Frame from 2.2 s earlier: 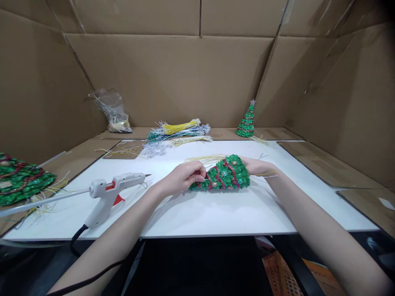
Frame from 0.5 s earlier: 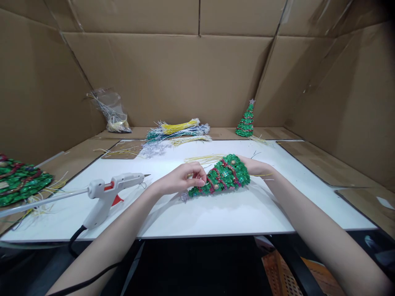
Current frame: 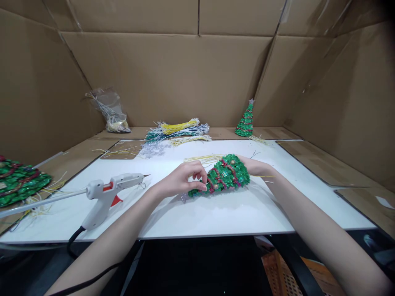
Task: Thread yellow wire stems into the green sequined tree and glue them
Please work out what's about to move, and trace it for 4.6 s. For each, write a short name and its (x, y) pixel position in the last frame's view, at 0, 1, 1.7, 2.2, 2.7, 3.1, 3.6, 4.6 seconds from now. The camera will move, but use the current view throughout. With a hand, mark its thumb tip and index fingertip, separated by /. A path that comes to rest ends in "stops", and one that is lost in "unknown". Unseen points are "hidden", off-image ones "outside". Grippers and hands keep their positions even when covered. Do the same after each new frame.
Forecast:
left hand: (210, 189)/(205, 185) (209, 184)/(205, 188) (210, 186)/(205, 188) (208, 187)/(205, 186) (207, 184)/(207, 185) (205, 180)/(203, 181) (200, 172)/(198, 174) (199, 172)/(198, 176)
right hand: (228, 177)/(217, 169) (227, 176)/(216, 168) (228, 176)/(217, 168) (227, 177)/(218, 170) (228, 178)/(218, 171) (229, 181)/(217, 173) (226, 180)/(214, 171) (226, 180)/(219, 177)

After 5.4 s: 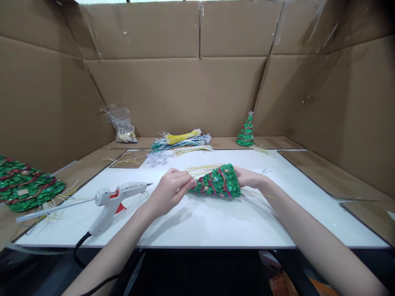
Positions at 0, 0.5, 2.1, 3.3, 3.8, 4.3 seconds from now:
white hot glue gun with red trigger: (115, 201) (115, 201) (169, 209) (177, 214) stops
left hand: (194, 184)/(194, 191) (106, 243)/(115, 232) (174, 215)/(167, 219) (178, 216)/(176, 214) (177, 215)/(174, 217) (173, 219)/(171, 219)

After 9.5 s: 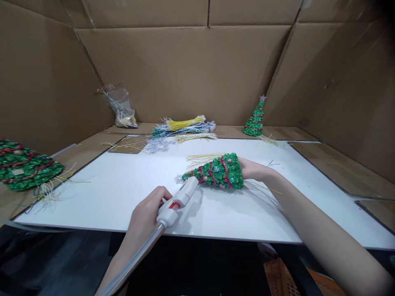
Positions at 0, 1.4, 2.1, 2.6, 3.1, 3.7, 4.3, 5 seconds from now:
white hot glue gun with red trigger: (176, 205) (178, 205) (176, 205) (175, 205) (176, 201) (169, 196) (150, 179) (141, 178)
left hand: (175, 204)/(170, 208) (173, 207)/(170, 208) (174, 204)/(170, 209) (172, 205)/(169, 209) (172, 204)/(169, 207) (175, 198)/(168, 203) (156, 187)/(150, 189) (147, 187)/(134, 197)

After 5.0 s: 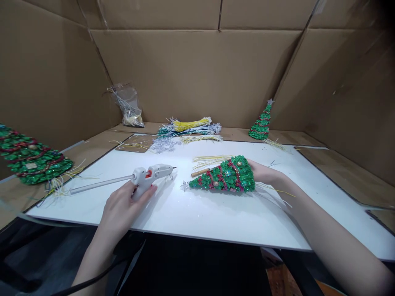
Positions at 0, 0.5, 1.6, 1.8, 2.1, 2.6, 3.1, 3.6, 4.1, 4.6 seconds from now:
left hand: (156, 186)/(142, 196) (147, 198)/(140, 193) (196, 206)/(204, 191) (203, 209)/(211, 190) (204, 209)/(212, 186) (206, 210)/(213, 185) (205, 208)/(213, 187) (205, 209)/(213, 187) (205, 209)/(214, 188) (206, 210)/(214, 191)

